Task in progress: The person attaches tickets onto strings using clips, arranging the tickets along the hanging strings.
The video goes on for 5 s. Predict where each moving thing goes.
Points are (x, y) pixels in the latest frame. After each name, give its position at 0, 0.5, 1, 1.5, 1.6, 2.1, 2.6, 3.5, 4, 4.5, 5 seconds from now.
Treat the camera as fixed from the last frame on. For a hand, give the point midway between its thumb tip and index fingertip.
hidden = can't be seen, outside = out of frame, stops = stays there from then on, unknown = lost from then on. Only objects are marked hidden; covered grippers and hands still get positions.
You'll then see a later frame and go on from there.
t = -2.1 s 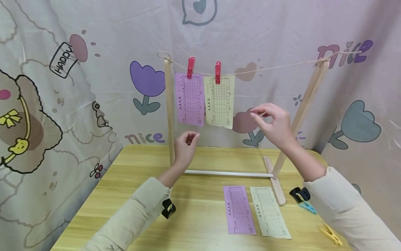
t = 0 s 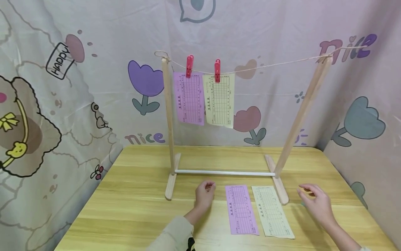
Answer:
purple ticket: (241, 210) (241, 210) (241, 210) (241, 210) (241, 210) (240, 209) (238, 209) (238, 209) (237, 209) (234, 204) (229, 197)
left hand: (212, 187) (216, 190) (221, 192) (225, 196) (225, 196) (224, 196) (223, 194) (223, 196) (222, 194) (221, 195) (218, 189)
right hand: (298, 191) (302, 193) (305, 197) (304, 200) (305, 200) (305, 203) (305, 204) (304, 204) (304, 204) (303, 204) (304, 198)

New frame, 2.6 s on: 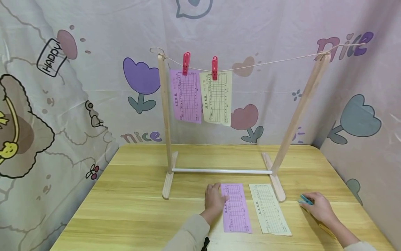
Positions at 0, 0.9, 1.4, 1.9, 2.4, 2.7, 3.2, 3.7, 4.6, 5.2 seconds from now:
purple ticket: (236, 208) (235, 207) (234, 207) (231, 203) (226, 195) (226, 194) (225, 192) (224, 184) (227, 169) (231, 155)
light blue clothespin: (307, 201) (307, 200) (306, 200) (306, 200) (304, 196) (301, 191) (298, 187) (292, 180) (284, 160) (281, 143)
left hand: (220, 192) (221, 195) (220, 193) (219, 194) (215, 187) (215, 186) (214, 183) (213, 177) (215, 163) (219, 151)
right hand: (302, 201) (301, 201) (301, 201) (300, 201) (301, 196) (300, 191) (297, 186) (290, 178) (282, 158) (280, 142)

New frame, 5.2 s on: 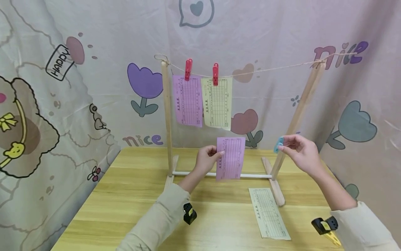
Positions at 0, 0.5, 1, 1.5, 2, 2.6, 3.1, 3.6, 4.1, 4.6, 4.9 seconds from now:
purple ticket: (231, 158) (234, 147) (235, 138) (234, 126) (235, 114) (239, 109) (240, 108) stops
light blue clothespin: (279, 145) (278, 127) (270, 108) (261, 89) (253, 70) (248, 65) (247, 68) (246, 70) (243, 72) stops
left hand: (219, 153) (222, 142) (222, 133) (222, 120) (223, 108) (227, 103) (227, 100) stops
right hand: (279, 145) (280, 127) (271, 106) (262, 86) (254, 64) (249, 57) (246, 61) (244, 63) (242, 63) stops

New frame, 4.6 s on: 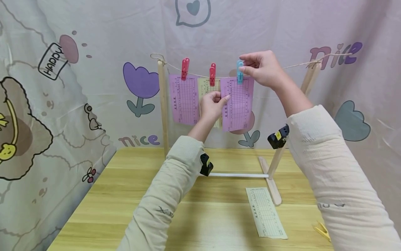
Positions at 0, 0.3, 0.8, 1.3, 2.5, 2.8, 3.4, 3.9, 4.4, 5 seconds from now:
left hand: (224, 96) (224, 97) (219, 105) (212, 118) (213, 151) (214, 157) (219, 172) (223, 184) (228, 192) (238, 197)
right hand: (237, 61) (237, 62) (252, 58) (269, 73) (270, 136) (276, 152) (286, 174) (295, 191) (301, 206) (308, 215)

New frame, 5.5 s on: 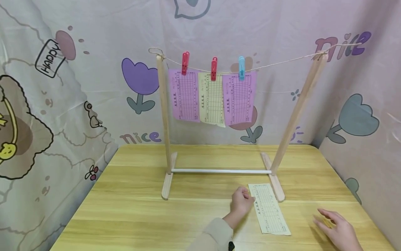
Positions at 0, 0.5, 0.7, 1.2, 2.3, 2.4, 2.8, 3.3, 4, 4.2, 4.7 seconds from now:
pale yellow ticket: (269, 209) (269, 209) (269, 209) (267, 208) (263, 209) (263, 209) (261, 210) (264, 210) (257, 209) (254, 206) (248, 193)
yellow clothespin: (330, 228) (330, 228) (330, 228) (325, 223) (327, 225) (327, 225) (326, 224) (323, 223) (319, 220) (316, 216) (308, 202)
left hand: (250, 197) (252, 201) (251, 202) (249, 201) (245, 198) (245, 199) (246, 201) (248, 204) (244, 200) (241, 198) (236, 184)
right hand: (316, 218) (316, 218) (316, 218) (315, 224) (320, 226) stops

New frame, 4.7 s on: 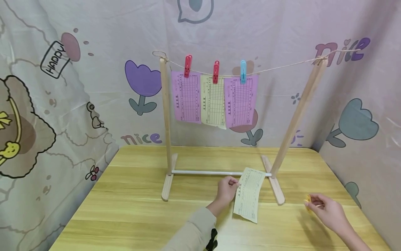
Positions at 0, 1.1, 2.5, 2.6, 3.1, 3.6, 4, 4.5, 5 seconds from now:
pale yellow ticket: (249, 195) (253, 172) (260, 152) (260, 150) (260, 140) (267, 130) (270, 121) (275, 113) (279, 106)
yellow clothespin: (308, 203) (298, 172) (291, 131) (291, 127) (289, 110) (285, 88) (285, 67) (287, 55) (288, 56)
left hand: (236, 186) (237, 165) (243, 144) (242, 143) (242, 133) (248, 124) (251, 116) (255, 108) (258, 102)
right hand: (307, 202) (297, 172) (292, 130) (292, 127) (290, 108) (287, 84) (288, 60) (290, 47) (290, 47)

